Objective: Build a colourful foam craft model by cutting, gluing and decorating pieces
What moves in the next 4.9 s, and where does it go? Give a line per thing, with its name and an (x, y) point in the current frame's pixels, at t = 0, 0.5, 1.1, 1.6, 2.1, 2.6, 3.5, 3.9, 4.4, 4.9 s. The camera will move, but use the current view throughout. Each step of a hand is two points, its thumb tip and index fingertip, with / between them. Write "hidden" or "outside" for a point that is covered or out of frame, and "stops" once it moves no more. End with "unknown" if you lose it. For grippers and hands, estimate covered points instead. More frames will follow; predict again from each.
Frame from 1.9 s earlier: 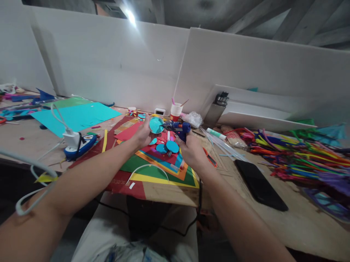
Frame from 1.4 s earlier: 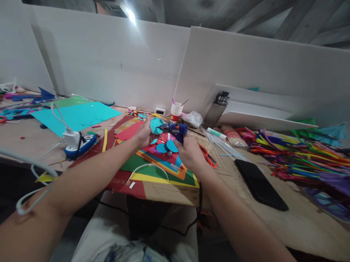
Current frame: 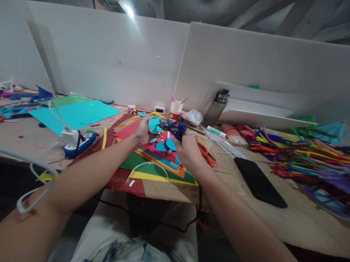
dark blue hot glue gun: (179, 129) (177, 129) (182, 128) (181, 129) (217, 123) (207, 136) (211, 144) stops
round turquoise craft piece with purple tab: (155, 125) (156, 125) (157, 127) (156, 127) (155, 125) (154, 124) (159, 125) (163, 129) (167, 131) (167, 133)
large blue foam disc: (171, 145) (171, 145) (171, 145) (171, 145) (171, 145) (171, 145) (178, 132) (173, 129) (173, 130) (171, 133)
left hand: (153, 117)/(165, 119) (152, 113)/(165, 121) (153, 113)/(165, 122) (153, 113)/(162, 123) (150, 114)/(161, 120) (152, 117)/(159, 116) (157, 117)/(166, 117) (159, 116)/(168, 130) (165, 131)/(169, 134) (164, 128)/(172, 133)
right hand: (173, 136)/(173, 128) (172, 137)/(172, 128) (176, 135)/(176, 128) (175, 136)/(175, 127) (212, 127)/(210, 131) (204, 133)/(214, 133) (174, 135)/(179, 125) (170, 136)/(175, 119) (170, 137)/(173, 119) (167, 140)/(170, 123)

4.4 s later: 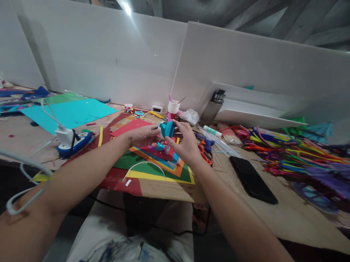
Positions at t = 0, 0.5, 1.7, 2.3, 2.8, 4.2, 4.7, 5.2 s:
round turquoise craft piece with purple tab: (164, 130) (164, 132) (165, 133) (167, 132) (170, 134) (167, 131) (151, 117) (152, 119)
large blue foam disc: (170, 130) (167, 132) (167, 133) (167, 133) (170, 133) (166, 131) (151, 117) (152, 119)
left hand: (162, 130)/(166, 133) (161, 128)/(169, 132) (160, 127)/(166, 135) (169, 135)/(168, 139) (173, 137)/(171, 140) (171, 132)/(168, 132) (155, 118)/(151, 117) (154, 120)/(151, 120)
right hand: (167, 137)/(170, 119) (164, 139)/(167, 123) (163, 139)/(167, 123) (169, 134)/(171, 131) (175, 132)/(174, 135) (168, 136)/(170, 134) (172, 131)/(173, 130) (155, 149)/(155, 147)

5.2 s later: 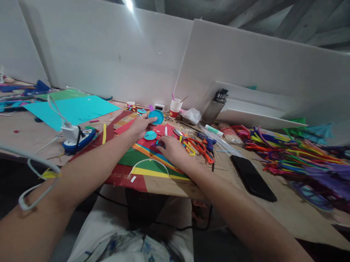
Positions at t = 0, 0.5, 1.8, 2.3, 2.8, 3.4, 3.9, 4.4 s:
dark blue hot glue gun: (208, 142) (208, 142) (211, 141) (206, 135) (197, 125) (185, 130) stops
right hand: (158, 147)/(158, 145) (164, 142)/(162, 143) (207, 142)/(212, 142) unknown

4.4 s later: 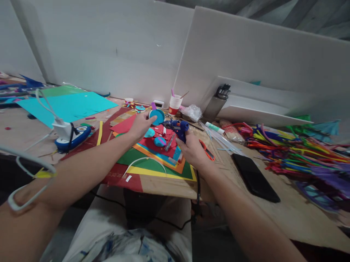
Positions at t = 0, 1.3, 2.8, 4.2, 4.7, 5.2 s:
dark blue hot glue gun: (181, 128) (210, 137) (210, 140) stops
small purple foam strip: (162, 141) (162, 141) (164, 128) stops
left hand: (158, 116)/(158, 117) (154, 115)/(153, 115) (154, 114)/(153, 114) (165, 123)/(162, 119) (165, 125)/(162, 120) (163, 122)/(162, 120)
right hand: (176, 137)/(175, 127) (209, 131)/(213, 132) (164, 131)/(165, 132) (164, 127)/(168, 125) stops

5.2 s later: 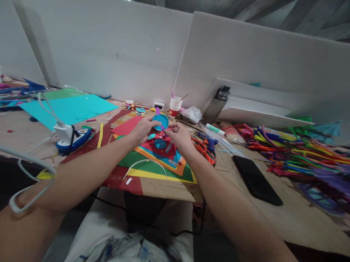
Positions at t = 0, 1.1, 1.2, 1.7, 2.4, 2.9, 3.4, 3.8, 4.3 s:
round turquoise craft piece with purple tab: (160, 122) (159, 123) (159, 123) (158, 122) (158, 122) (160, 125) (156, 143) (160, 139) (162, 129)
large blue foam disc: (160, 122) (159, 123) (159, 123) (158, 122) (158, 122) (160, 125) (156, 143) (160, 139) (162, 129)
small purple foam strip: (164, 130) (163, 131) (163, 131) (162, 133) (163, 132) (167, 136) (160, 153) (163, 150) (167, 137)
left hand: (164, 124)/(162, 122) (164, 128)/(163, 121) (164, 128)/(163, 121) (165, 127)/(161, 120) (164, 127)/(161, 121) (165, 125)/(163, 121) (161, 118)/(159, 119) (157, 113)/(159, 120) (168, 129)/(166, 128)

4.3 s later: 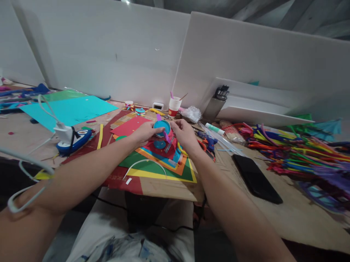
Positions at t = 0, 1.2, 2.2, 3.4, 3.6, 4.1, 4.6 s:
round turquoise craft piece with purple tab: (161, 129) (159, 125) (154, 119) (144, 111) (145, 114) (158, 123) (160, 123)
large blue foam disc: (161, 129) (159, 125) (154, 119) (144, 111) (145, 114) hidden hidden
small turquoise foam disc: (151, 136) (151, 136) (151, 136) (154, 130) (164, 119) (161, 123) (162, 123)
small purple foam strip: (167, 137) (165, 133) (161, 129) (152, 117) (153, 120) hidden hidden
left hand: (168, 129)/(166, 128) (165, 126)/(162, 125) (159, 122)/(155, 118) (140, 107)/(142, 109) (141, 108)/(144, 110) (156, 116)/(162, 120) (156, 114)/(164, 120)
right hand: (170, 122)/(171, 125) (163, 130)/(165, 137) (167, 127)/(167, 135) (153, 133)/(157, 126) (163, 122)/(167, 118) (157, 128)/(161, 116) (159, 128)/(161, 115)

